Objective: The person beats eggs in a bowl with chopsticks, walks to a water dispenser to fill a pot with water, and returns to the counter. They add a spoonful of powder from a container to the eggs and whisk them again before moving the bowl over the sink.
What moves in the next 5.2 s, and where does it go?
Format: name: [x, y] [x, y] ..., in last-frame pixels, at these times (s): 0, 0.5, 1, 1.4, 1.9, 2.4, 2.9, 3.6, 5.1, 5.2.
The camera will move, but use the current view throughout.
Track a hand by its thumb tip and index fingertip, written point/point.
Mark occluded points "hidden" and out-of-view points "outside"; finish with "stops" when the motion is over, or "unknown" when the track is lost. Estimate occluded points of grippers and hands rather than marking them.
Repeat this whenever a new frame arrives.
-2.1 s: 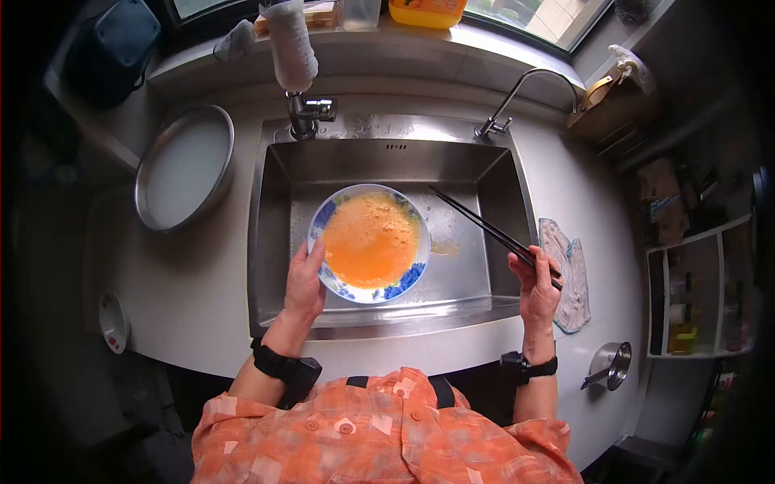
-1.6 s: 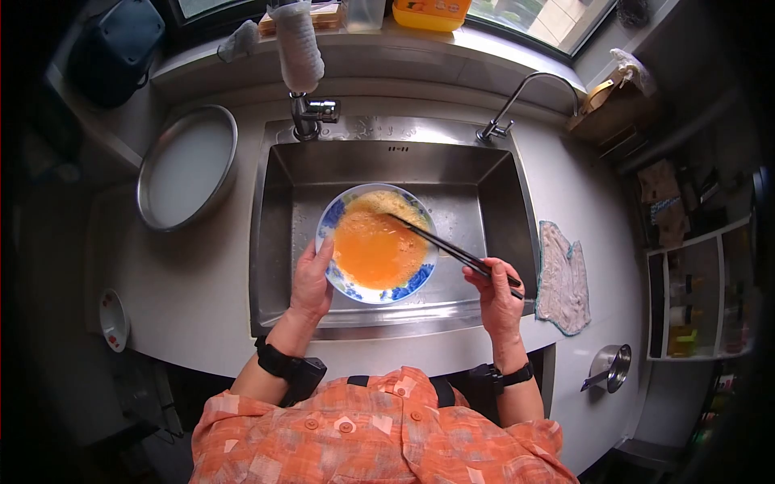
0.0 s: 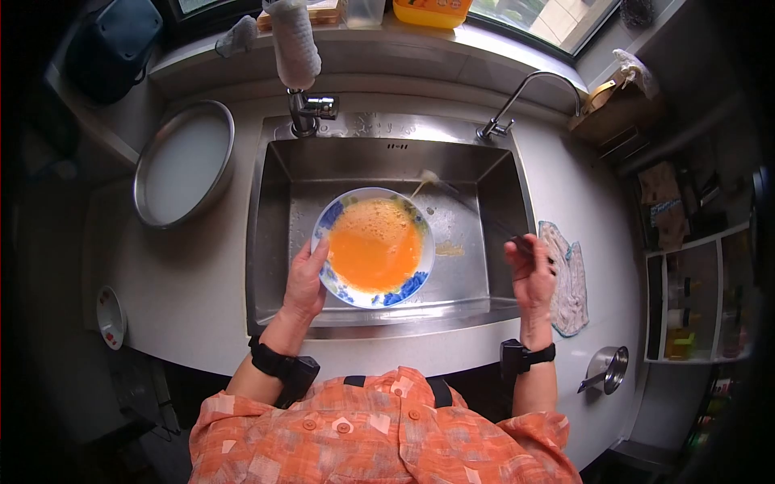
pair of black chopsticks: [492, 221] [426, 262] [492, 233] [493, 252] [479, 248] [494, 236] [426, 259] [507, 250] [467, 260] [471, 255]
right hand: [535, 241]/[521, 239] [492, 272]/[474, 268] [540, 262]/[526, 255] [545, 263]/[530, 259] [532, 263]/[515, 258] [544, 253]/[527, 248] [477, 275]/[463, 270] [538, 260]/[528, 257] [530, 260]/[511, 260] [531, 259]/[512, 258]

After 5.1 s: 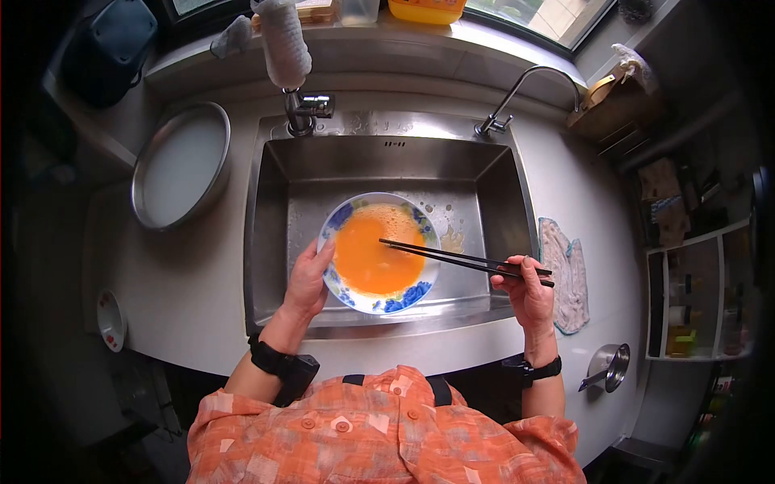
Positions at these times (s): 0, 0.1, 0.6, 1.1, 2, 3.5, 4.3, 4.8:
pair of black chopsticks: [467, 260] [471, 255] [496, 219] [445, 252] [500, 249] [496, 228] [499, 234] [500, 226]
right hand: [531, 260]/[512, 260] [532, 258]/[513, 258] [550, 246]/[534, 240] [506, 262]/[490, 260] [554, 256]/[537, 255] [548, 250]/[533, 246] [555, 218]/[537, 225] [555, 240]/[538, 238]

